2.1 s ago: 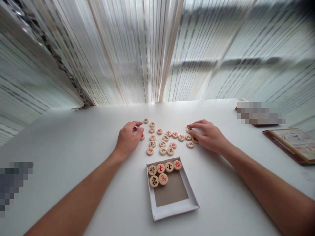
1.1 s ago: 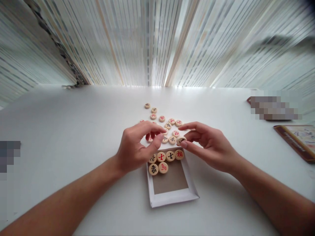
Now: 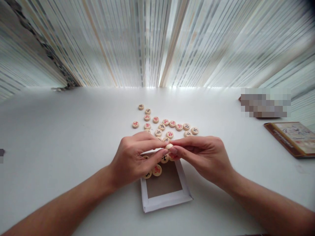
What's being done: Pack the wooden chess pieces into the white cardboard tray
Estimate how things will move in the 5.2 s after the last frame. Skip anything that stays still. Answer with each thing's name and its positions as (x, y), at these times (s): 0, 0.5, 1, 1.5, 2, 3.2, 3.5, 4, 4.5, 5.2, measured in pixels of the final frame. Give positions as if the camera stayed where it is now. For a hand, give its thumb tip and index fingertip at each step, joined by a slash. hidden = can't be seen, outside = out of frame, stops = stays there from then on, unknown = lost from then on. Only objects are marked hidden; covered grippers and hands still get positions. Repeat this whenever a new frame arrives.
round wooden chess piece with black horse character: (169, 147) (172, 148) (169, 145) (170, 146) (175, 152) (175, 152) (173, 149) (174, 148) (171, 147) (172, 152)
left hand: (166, 149)/(173, 148) (169, 150)/(176, 145) (168, 148)/(173, 141) (171, 154)/(175, 137) (171, 158)/(183, 146) (172, 159)/(182, 148) (167, 154)/(178, 147) (167, 154)/(180, 149) (169, 153)/(173, 142) (173, 162)/(177, 144)
right hand: (168, 153)/(169, 143) (170, 157)/(170, 142) (172, 150)/(167, 141) (173, 156)/(170, 141) (170, 168)/(177, 153) (173, 165)/(177, 152) (173, 158)/(176, 149) (173, 155)/(173, 145) (170, 162)/(170, 140) (173, 151)/(168, 163)

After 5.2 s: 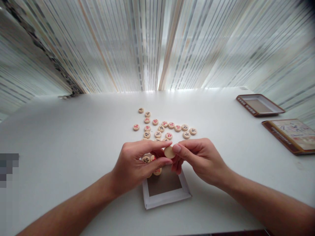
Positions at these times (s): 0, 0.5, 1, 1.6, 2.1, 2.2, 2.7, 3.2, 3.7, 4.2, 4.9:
round wooden chess piece with black horse character: (170, 152) (173, 157) (171, 156) (174, 158) (172, 160) (172, 160) (170, 152) (171, 156) (169, 172) (167, 173) (166, 169)
left hand: (171, 162)/(173, 145) (171, 163)/(178, 153) (173, 165)/(175, 150) (172, 164)/(176, 156) (174, 169)/(176, 155) (174, 169)/(176, 154) (169, 158)/(171, 152) (163, 156)/(172, 161) (150, 139)/(155, 138) stops
right hand: (169, 151)/(166, 163) (164, 174)/(171, 163) (169, 164)/(170, 161) (165, 172)/(175, 166) (169, 166)/(173, 168) (169, 166)/(173, 169) (167, 163)/(165, 157) (169, 164)/(166, 157) (171, 175)/(166, 176) (169, 175)/(167, 180) (167, 172)/(167, 177)

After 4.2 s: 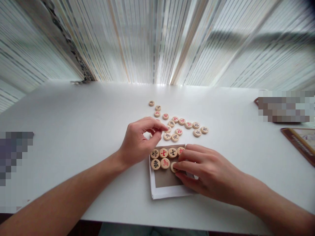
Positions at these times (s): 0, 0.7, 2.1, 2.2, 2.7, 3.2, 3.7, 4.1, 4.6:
round wooden chess piece with black horse character: (158, 108) (158, 108) (158, 108) (157, 108) (164, 105) (171, 130) (172, 133) (171, 135) (173, 135)
left hand: (161, 131)/(168, 132) (161, 131)/(168, 132) (142, 113)/(147, 113) (142, 114)/(147, 113) (144, 115)/(149, 114) (170, 133)/(172, 132) (171, 135)/(173, 131) (171, 134)/(175, 136) (175, 139)/(175, 133)
right hand: (177, 169)/(174, 174) (176, 166)/(174, 171) (161, 106)/(164, 107) (157, 107)/(161, 108) (161, 110)/(165, 107) (166, 139)/(170, 130) (175, 137)/(174, 128) (172, 137)/(169, 130) (172, 138)/(173, 131)

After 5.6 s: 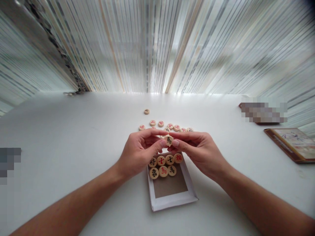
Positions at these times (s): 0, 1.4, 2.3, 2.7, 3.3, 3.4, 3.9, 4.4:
round wooden chess piece with black horse character: (168, 140) (171, 142) (174, 145) (172, 144) (171, 141) stops
left hand: (173, 143)/(173, 134) (175, 150)/(175, 137) (176, 157)/(179, 145) (178, 149)/(174, 142) (177, 151)/(172, 136) (178, 152)/(173, 136) (173, 149)/(171, 136) (175, 149)/(171, 135)
right hand: (171, 143)/(168, 133) (172, 144)/(170, 142) (169, 156)/(174, 148) (169, 149)/(167, 142) (168, 156)/(169, 137) (169, 156)/(169, 138) (171, 143)/(171, 134) (171, 143)/(170, 134)

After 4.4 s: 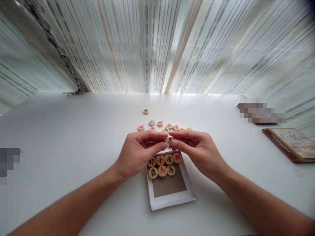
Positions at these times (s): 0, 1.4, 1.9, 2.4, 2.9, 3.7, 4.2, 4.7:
round wooden chess piece with black horse character: (169, 140) (170, 143) (171, 147) (172, 148) (172, 147) (171, 148) (180, 138) (189, 179)
left hand: (174, 149)/(169, 136) (173, 151)/(174, 138) (176, 155)/(178, 141) (175, 156)/(178, 143) (175, 157)/(179, 143) (165, 148)/(168, 150) (158, 141)/(166, 140) (157, 139)/(164, 140)
right hand: (169, 144)/(169, 135) (165, 154)/(167, 147) (170, 144)/(173, 152) (168, 153)/(172, 153) (169, 155)/(171, 152) (167, 159)/(167, 144) (176, 147)/(175, 137) (195, 186)/(185, 183)

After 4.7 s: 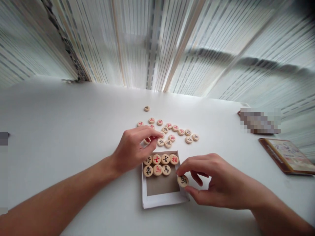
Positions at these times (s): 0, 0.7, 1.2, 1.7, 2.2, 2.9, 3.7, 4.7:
round wooden chess piece with black horse character: (183, 180) (179, 178) (167, 171) stops
left hand: (155, 138)/(163, 139) (156, 138)/(163, 140) (157, 138)/(163, 140) (157, 138)/(164, 139) (156, 137)/(163, 139) (131, 110)/(136, 108) (141, 120)/(144, 120) (141, 120)/(143, 119)
right hand: (188, 189)/(180, 185) (183, 184)/(176, 179) (173, 176)/(167, 174) (172, 174)/(170, 178) (173, 174)/(172, 174) (191, 123)/(189, 127) (193, 118)/(189, 122) (189, 120)/(186, 125)

